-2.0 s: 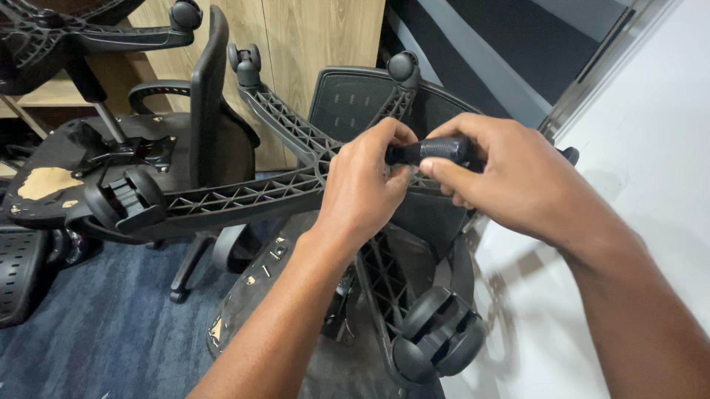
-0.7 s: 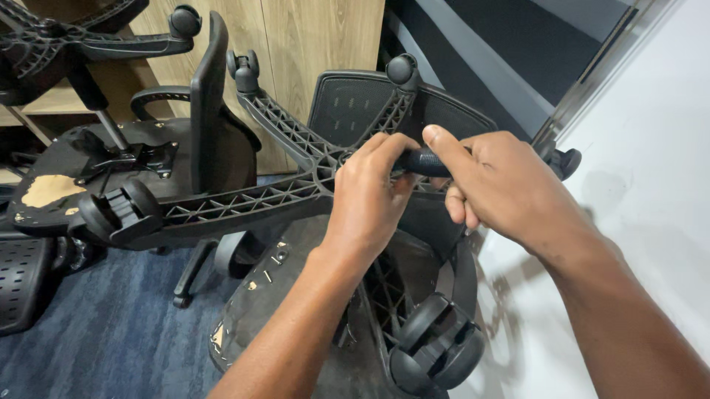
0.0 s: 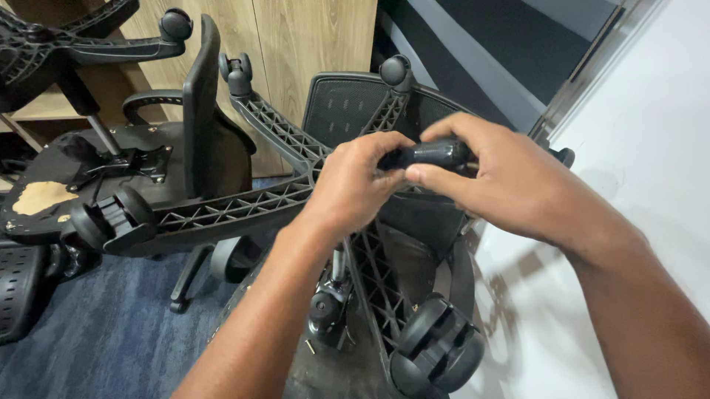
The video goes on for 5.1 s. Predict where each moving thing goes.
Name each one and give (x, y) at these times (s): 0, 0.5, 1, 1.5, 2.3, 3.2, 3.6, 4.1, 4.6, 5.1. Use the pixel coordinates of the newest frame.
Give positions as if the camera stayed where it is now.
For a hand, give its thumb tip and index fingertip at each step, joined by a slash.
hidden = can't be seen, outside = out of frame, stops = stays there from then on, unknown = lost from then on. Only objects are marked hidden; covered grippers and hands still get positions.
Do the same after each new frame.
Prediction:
black-handled screwdriver: (426, 156) (420, 161) (427, 169) (421, 168) (418, 168) (426, 161) (426, 162) (419, 173) stops
left hand: (410, 178)/(409, 147) (411, 176)/(409, 145) (405, 186)/(412, 154) (401, 186)/(408, 160) (404, 182)/(405, 153) (404, 183)/(406, 153) (409, 178)/(410, 152) (416, 191)/(416, 159) (406, 184)/(406, 156) (402, 188)/(402, 159)
right hand: (419, 173)/(434, 156) (423, 136)/(443, 201) (423, 176)/(453, 205) (412, 182)/(438, 183) (416, 143)/(445, 206) (426, 167)/(448, 175) (449, 129)/(441, 190) (432, 166)/(448, 205) (416, 176)/(449, 205) (417, 179)/(436, 175)

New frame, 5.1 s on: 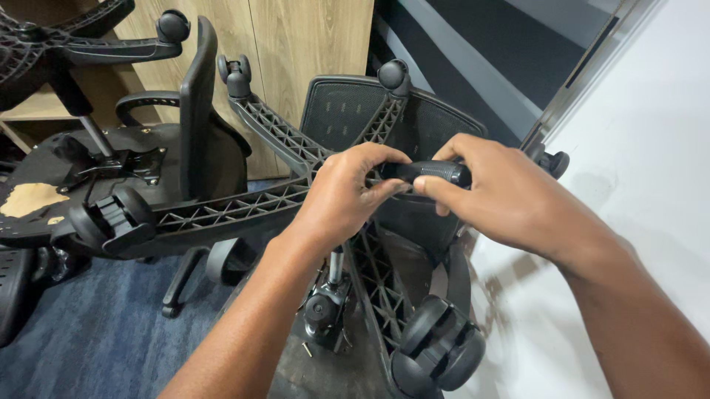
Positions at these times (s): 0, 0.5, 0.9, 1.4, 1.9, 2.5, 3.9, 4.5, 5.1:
black-handled screwdriver: (424, 172) (429, 184) (409, 196) (387, 216) (377, 210) (349, 193) (330, 195) (345, 205) (359, 209)
left hand: (402, 188)/(402, 159) (400, 196)/(406, 168) (391, 203)/(397, 177) (370, 217)/(380, 192) (366, 210)/(375, 186) (357, 206)/(367, 183) (341, 207)/(357, 189) (340, 209)/(351, 191) (355, 211)/(354, 184)
right hand: (417, 179)/(435, 176) (426, 204)/(447, 204) (415, 172)/(417, 233) (381, 245)/(416, 229) (380, 194)/(396, 240) (347, 190)/(373, 246) (318, 186)/(331, 280) (316, 208)/(338, 238) (326, 211)/(350, 248)

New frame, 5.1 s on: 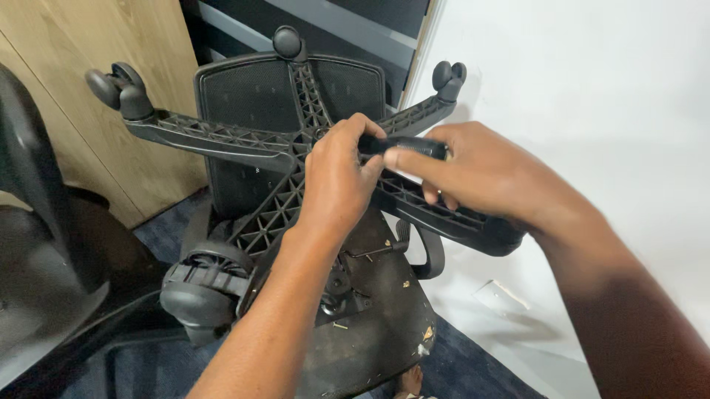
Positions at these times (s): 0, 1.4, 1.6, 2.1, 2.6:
black-handled screwdriver: (402, 146) (393, 143) (389, 149) (386, 148) (383, 161)
left hand: (383, 157)/(375, 131) (384, 157)/(379, 130) (379, 158)/(375, 133) (382, 161)/(370, 136) (377, 173)/(369, 147)
right hand: (388, 158)/(415, 182) (387, 152)/(407, 160) (393, 133)/(420, 183) (388, 149)/(416, 170) (382, 164)/(408, 191)

